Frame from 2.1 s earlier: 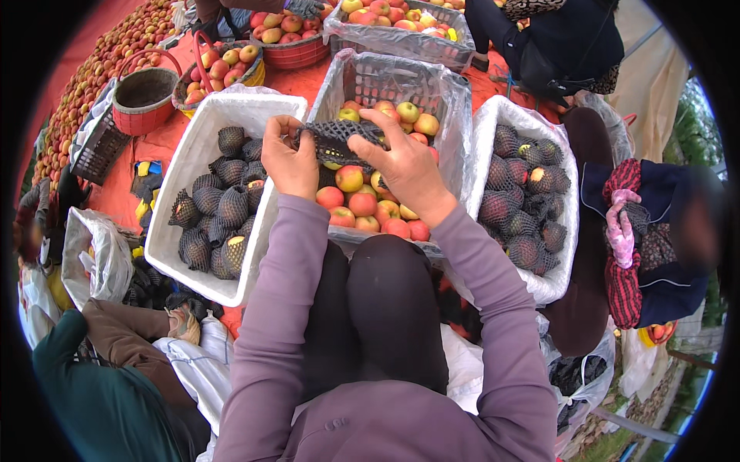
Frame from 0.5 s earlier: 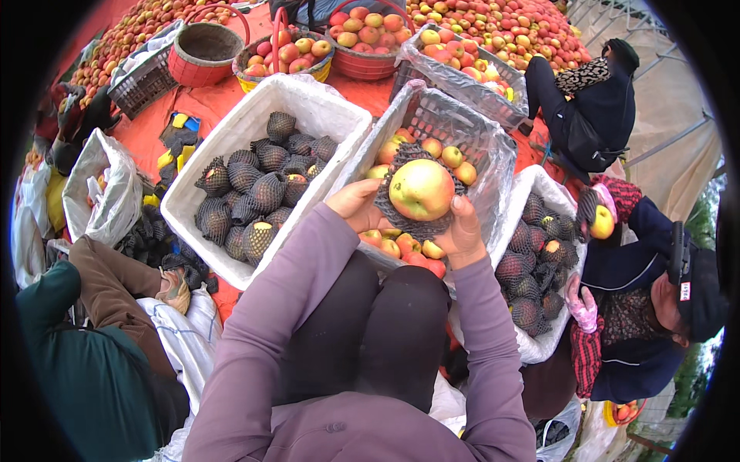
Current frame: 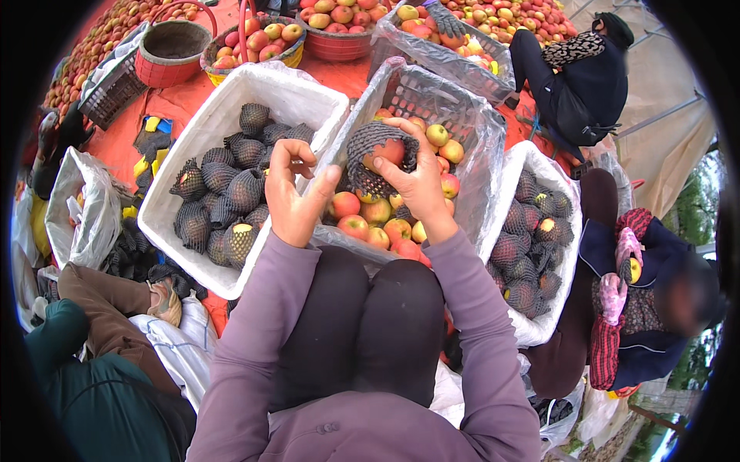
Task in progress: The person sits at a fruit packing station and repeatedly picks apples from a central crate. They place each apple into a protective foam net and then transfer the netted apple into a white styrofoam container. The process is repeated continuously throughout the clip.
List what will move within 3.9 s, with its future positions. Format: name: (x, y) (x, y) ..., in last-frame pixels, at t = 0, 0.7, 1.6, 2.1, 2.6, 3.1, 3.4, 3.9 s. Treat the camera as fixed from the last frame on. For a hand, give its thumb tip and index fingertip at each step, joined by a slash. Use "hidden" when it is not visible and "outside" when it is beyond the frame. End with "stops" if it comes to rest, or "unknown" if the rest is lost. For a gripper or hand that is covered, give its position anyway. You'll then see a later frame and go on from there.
black foam net: (378, 156) hidden (267, 125) stops
red-yellow apple: (384, 154) hidden (267, 125) stops
black foam net: hidden (398, 178) (452, 184) (429, 162) (426, 153) (433, 130) (436, 136) (391, 129)
left hand: (332, 166)/(312, 162) (300, 118)/(293, 112) (433, 164)/(428, 157) (394, 158)/(393, 148) (385, 148)/(379, 140) (398, 161)/(394, 152) (447, 194)/(445, 184) (459, 220)/(458, 211)
right hand: (375, 164)/(386, 128) (402, 178)/(403, 170) (458, 169)/(458, 150) (438, 171)/(441, 149) (441, 167)/(456, 168) (441, 153)/(436, 123) (454, 141)/(446, 130) (360, 151)/(371, 123)

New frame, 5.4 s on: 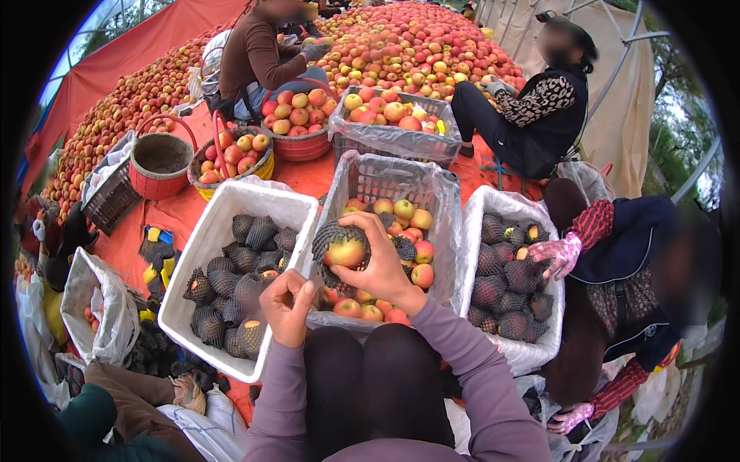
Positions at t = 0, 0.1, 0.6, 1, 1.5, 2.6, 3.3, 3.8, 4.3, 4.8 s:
black foam net: (340, 245) (332, 253) (270, 242) (272, 241) (273, 240) (273, 240) hidden hidden hidden hidden
red-yellow apple: (345, 251) (337, 258) (271, 243) (272, 242) (273, 240) (273, 240) hidden hidden hidden hidden
black foam net: (404, 247) (404, 247) (405, 247) (406, 247) (392, 239) (376, 222) (395, 258) (394, 215) (349, 262) (313, 262)
yellow-green apple: hidden hidden hidden hidden hidden hidden hidden (363, 228) (359, 281) (313, 265)
left hand: (311, 286)/(301, 300) (286, 255)/(302, 246) (273, 241)/(265, 238) (291, 221)/(281, 215) (398, 223)/(395, 218) (370, 247)/(374, 221) (382, 245)/(379, 241) (344, 222)/(357, 215) (325, 269)/(321, 261) (289, 254)/(299, 237)
right hand: (337, 266)/(347, 219) (336, 282)/(342, 238) (376, 254)/(376, 245) (395, 272)/(404, 264) (399, 228)/(395, 221) (384, 220)/(380, 219) (377, 280)/(380, 277) (364, 252)/(373, 210) (390, 281)/(345, 255) (329, 290)/(311, 244)

